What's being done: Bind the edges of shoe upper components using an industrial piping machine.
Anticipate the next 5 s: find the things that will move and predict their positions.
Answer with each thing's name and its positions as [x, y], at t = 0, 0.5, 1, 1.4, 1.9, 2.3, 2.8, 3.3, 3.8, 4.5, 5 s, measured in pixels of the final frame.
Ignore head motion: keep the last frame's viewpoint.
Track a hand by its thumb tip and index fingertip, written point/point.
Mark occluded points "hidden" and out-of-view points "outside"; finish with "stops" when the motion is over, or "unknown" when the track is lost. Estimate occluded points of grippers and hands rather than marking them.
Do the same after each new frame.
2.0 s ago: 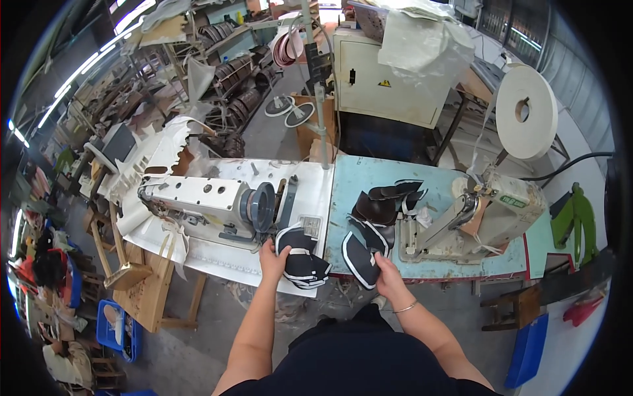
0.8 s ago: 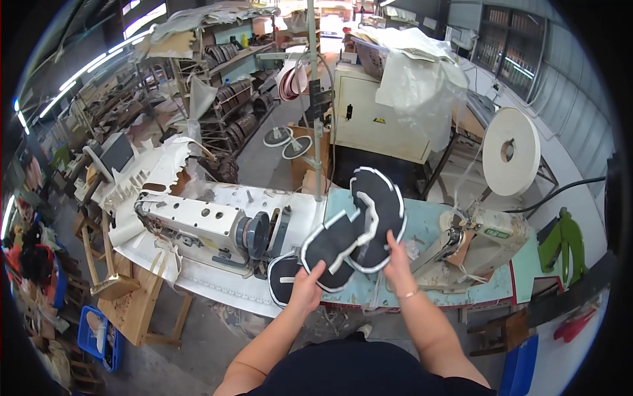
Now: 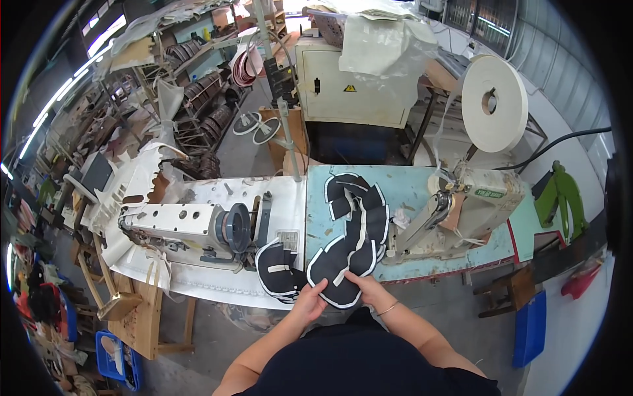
chain of black shoe pieces joined by white tape: [356, 233] [356, 225] [364, 222] [362, 227] [354, 224] [349, 224] [353, 233] [357, 256] [353, 254] [353, 249] [350, 246]
black shoe piece with white edging: [333, 275] [328, 279] [282, 267] stops
left hand: [325, 280]/[329, 272] [356, 305]/[352, 298] [293, 267]/[279, 258] [353, 283]/[350, 283] [340, 283]/[333, 280] [313, 277]/[305, 274] [335, 276]/[329, 272] [335, 293]/[334, 277] [337, 294]/[336, 279] [325, 284]/[312, 270] [333, 279]/[329, 276]
right hand: [347, 275]/[342, 271] [344, 276]/[347, 273] [363, 268]/[366, 260] [362, 274]/[357, 273] [365, 258]/[359, 257] [352, 265]/[341, 264] [357, 298]/[357, 300] [357, 279]/[348, 283] [350, 282]/[342, 277] [355, 260]/[348, 262] [338, 279]/[340, 275]

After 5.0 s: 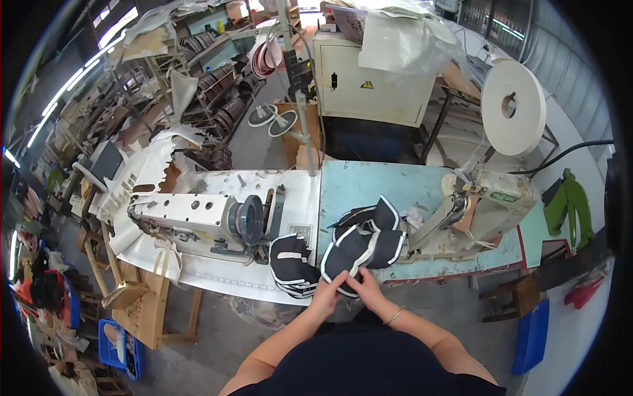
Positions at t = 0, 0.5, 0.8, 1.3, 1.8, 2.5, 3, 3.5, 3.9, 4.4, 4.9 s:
black shoe piece with white edging: [343, 259] [369, 279] [294, 258] [290, 259] [290, 259] [290, 259] hidden hidden hidden hidden hidden
black shoe piece with white edging: hidden hidden hidden hidden hidden [349, 267] [288, 259] [288, 260] [288, 260] hidden hidden
black shoe piece with white edging: hidden hidden hidden hidden hidden hidden hidden [346, 262] [353, 257] [284, 256] [285, 260]
left hand: [345, 276]/[340, 273] [369, 290]/[364, 283] [293, 254]/[279, 243] [345, 264]/[342, 261] [350, 297]/[345, 294] [356, 286]/[354, 280] [278, 264]/[258, 254] [356, 276]/[353, 269] [355, 276]/[342, 280] [281, 254]/[270, 253] [336, 265]/[337, 265]
right hand: [349, 276]/[351, 272] [366, 263]/[370, 259] [377, 255]/[373, 255] [347, 291]/[347, 300] [368, 215]/[372, 211] [357, 264]/[360, 263] [363, 247]/[364, 251] [362, 265]/[354, 272] [361, 255]/[358, 258] [365, 246]/[360, 248] [346, 286]/[349, 281]

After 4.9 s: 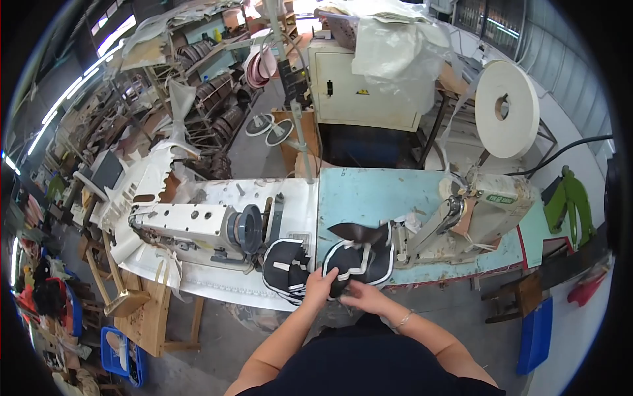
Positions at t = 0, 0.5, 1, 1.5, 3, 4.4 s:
chain of black shoe pieces joined by white tape: [360, 255] [357, 275] [345, 269] [358, 269] [357, 252] [356, 257]
left hand: [337, 270]/[337, 271] [335, 281]/[336, 276] [325, 272]/[327, 265] [344, 277]/[348, 271] [355, 283]/[354, 272] [345, 273]/[350, 260]
right hand: [346, 291]/[350, 286] [368, 248]/[371, 237] [367, 250]/[375, 236] [357, 269]/[359, 264] [408, 274]/[417, 268] [395, 287]/[399, 279]

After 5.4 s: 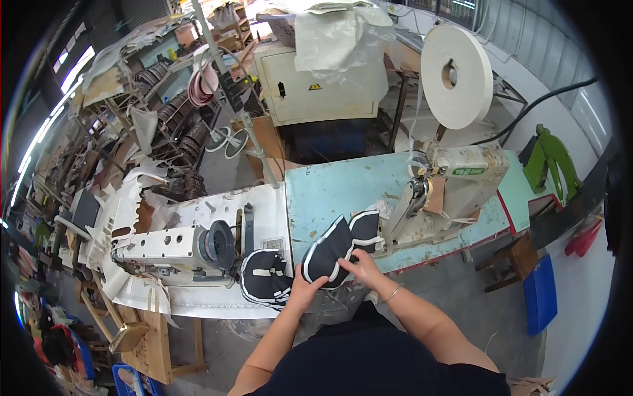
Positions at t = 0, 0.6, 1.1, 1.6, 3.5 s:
chain of black shoe pieces joined by white tape: [338, 247] [341, 261] [371, 231] [340, 251] [297, 268]
left hand: [326, 280]/[319, 267] [325, 284]/[326, 270] [350, 301]/[350, 294] [318, 272]/[327, 265] [296, 273]/[275, 243]
right hand: [341, 262]/[346, 259] [353, 265]/[350, 266] [349, 253]/[354, 247] [345, 266]/[349, 242] [396, 310]/[400, 301]

